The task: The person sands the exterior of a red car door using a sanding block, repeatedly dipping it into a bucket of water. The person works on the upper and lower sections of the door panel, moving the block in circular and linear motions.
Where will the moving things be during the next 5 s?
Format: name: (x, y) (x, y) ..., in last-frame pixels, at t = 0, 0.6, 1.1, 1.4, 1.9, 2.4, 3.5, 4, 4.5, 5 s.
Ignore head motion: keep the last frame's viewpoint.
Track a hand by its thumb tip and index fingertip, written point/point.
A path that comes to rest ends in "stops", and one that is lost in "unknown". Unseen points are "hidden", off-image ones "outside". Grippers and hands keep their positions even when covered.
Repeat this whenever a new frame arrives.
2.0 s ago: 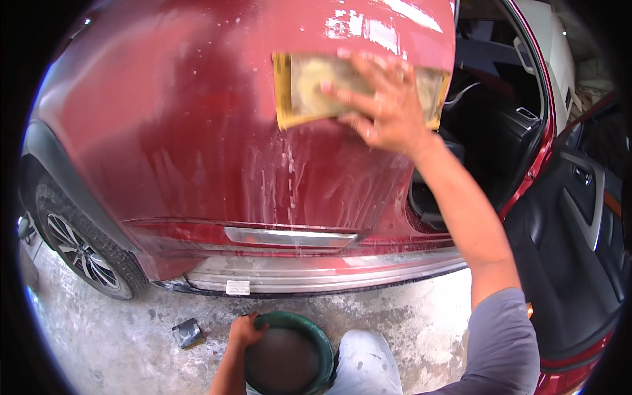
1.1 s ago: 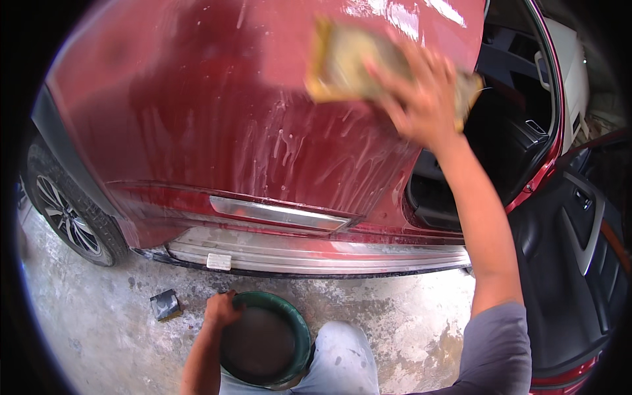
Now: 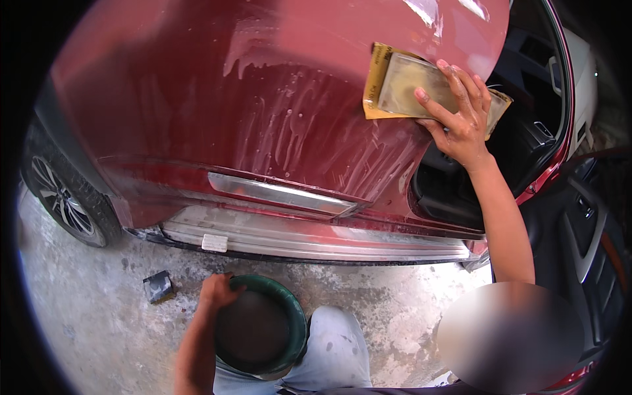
long sanding block with yellow sandpaper: (434, 91) (411, 57) (409, 63) (481, 13) (504, 10) outside (511, 39) (521, 57) (507, 50) (497, 60)
right hand: (419, 117)/(412, 93) (392, 81)/(384, 51) (386, 89)/(374, 52) outside outside outside outside outside (412, 6)/outside (397, 20)/outside

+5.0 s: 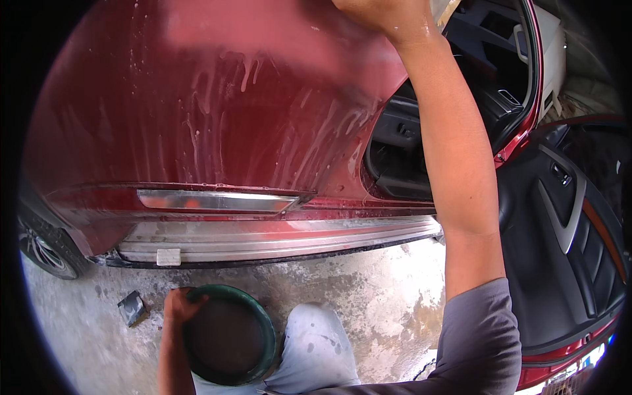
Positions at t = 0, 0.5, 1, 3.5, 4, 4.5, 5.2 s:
long sanding block with yellow sandpaper: (441, 10) (443, 13) (231, 29) (358, 35) (323, 103) (290, 263) (260, 298)
left hand: (207, 299)/(197, 295) (211, 297)/(200, 292) (204, 299)/(193, 295) (198, 299)/(185, 295) (205, 298)/(193, 284) (237, 341)/(230, 340) (379, 30)/outside
right hand: outside outside (190, 51)/(160, 12) (324, 42)/outside (291, 122)/(279, 96) (263, 279)/(273, 253) (233, 315)/(232, 288)

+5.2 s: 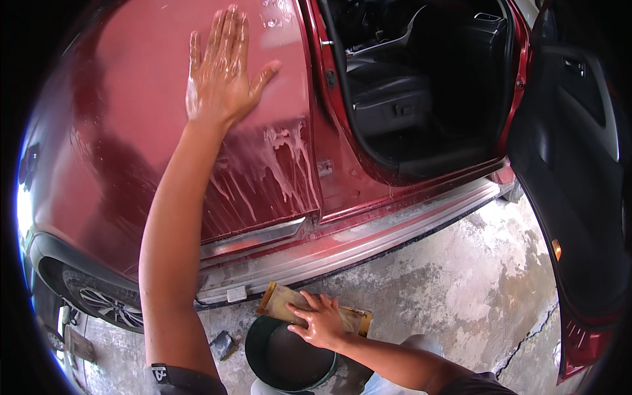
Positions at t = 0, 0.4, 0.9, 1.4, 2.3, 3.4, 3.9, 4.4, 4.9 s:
long sanding block with yellow sandpaper: (314, 310) (314, 349) (314, 342) (317, 344) (180, 69) (212, 96) (299, 124) (301, 120) (242, 97)
left hand: (274, 61)/(253, 12) (286, 125)/(251, 70) (281, 325)/(279, 318) (258, 352)/(259, 352) (159, 1)/outside outside stops
right hand: (292, 328)/(287, 306) (303, 374)/(289, 360) (288, 359)/(289, 357) (295, 360)/(295, 355) (183, 49)/(220, 60) (222, 80)/(256, 79) (321, 89)/(338, 119) (299, 97)/(334, 119) (236, 84)/(272, 97)

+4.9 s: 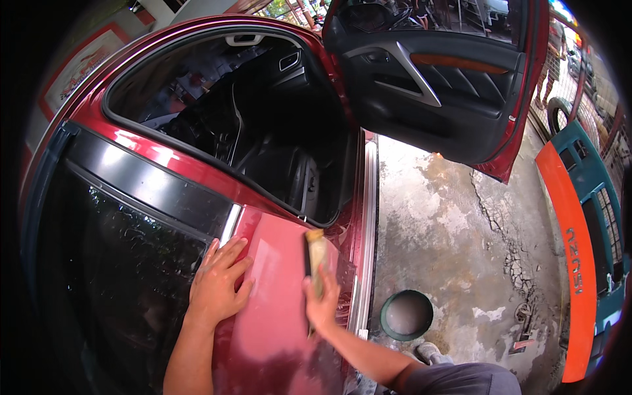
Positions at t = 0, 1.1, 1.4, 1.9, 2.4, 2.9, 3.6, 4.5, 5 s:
long sanding block with yellow sandpaper: (315, 276) (323, 266) (328, 253) (320, 256) (318, 271) (327, 266) (324, 271) (328, 264) (328, 260)
left hand: (248, 280)/(249, 260) (244, 278)/(245, 259) (243, 276)/(245, 257) (240, 278)/(242, 262) (243, 278)/(245, 262) (243, 278)/(245, 261) (243, 278)/(246, 261) (235, 274)/(241, 257) (231, 274)/(238, 257)
right hand: (307, 276)/(321, 263) (311, 272)/(323, 257) (320, 246)/(332, 236) (314, 256)/(328, 245) (310, 280)/(323, 263) (320, 261)/(332, 249) stops

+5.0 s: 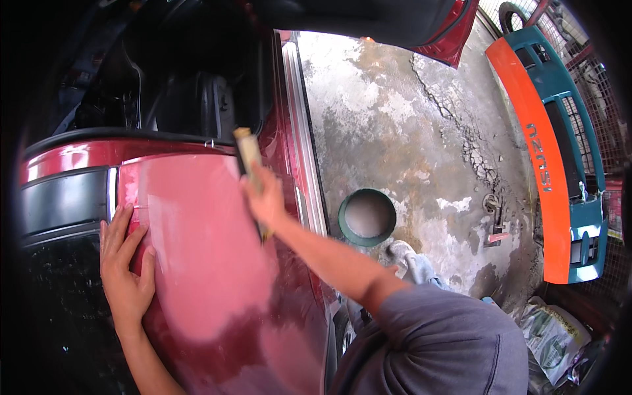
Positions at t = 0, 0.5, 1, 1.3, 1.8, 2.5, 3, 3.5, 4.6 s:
long sanding block with yellow sandpaper: (253, 183) (264, 183) (263, 195) (266, 185) (261, 190) (264, 179) (256, 200) (260, 221) (258, 193)
right hand: (241, 189)/(250, 167) (252, 183)/(265, 170) (253, 201)/(264, 184) (255, 192)/(266, 176) (250, 195)/(261, 178) (250, 178)/(263, 165) (248, 197)/(260, 181) (251, 219)/(262, 199) (245, 188)/(259, 173)

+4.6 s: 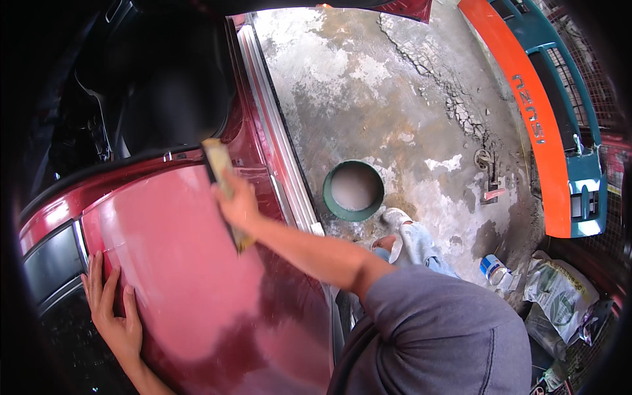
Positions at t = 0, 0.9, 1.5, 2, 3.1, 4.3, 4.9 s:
long sanding block with yellow sandpaper: (228, 195) (203, 214) (152, 233) (200, 204) (320, 160) (373, 198) (349, 208)
left hand: (122, 292)/(113, 267) (123, 292)/(115, 267) (123, 288)/(113, 266) (120, 280)/(108, 257) (393, 260)/(385, 255) (376, 186)/(353, 179) (368, 198)/(356, 195)
right hand: (213, 193)/(225, 173) (199, 229)/(204, 196) (155, 255)/(152, 214) (182, 199)/(198, 174) (305, 152)/(316, 146) (351, 198)/(354, 195) (353, 196)/(357, 193)

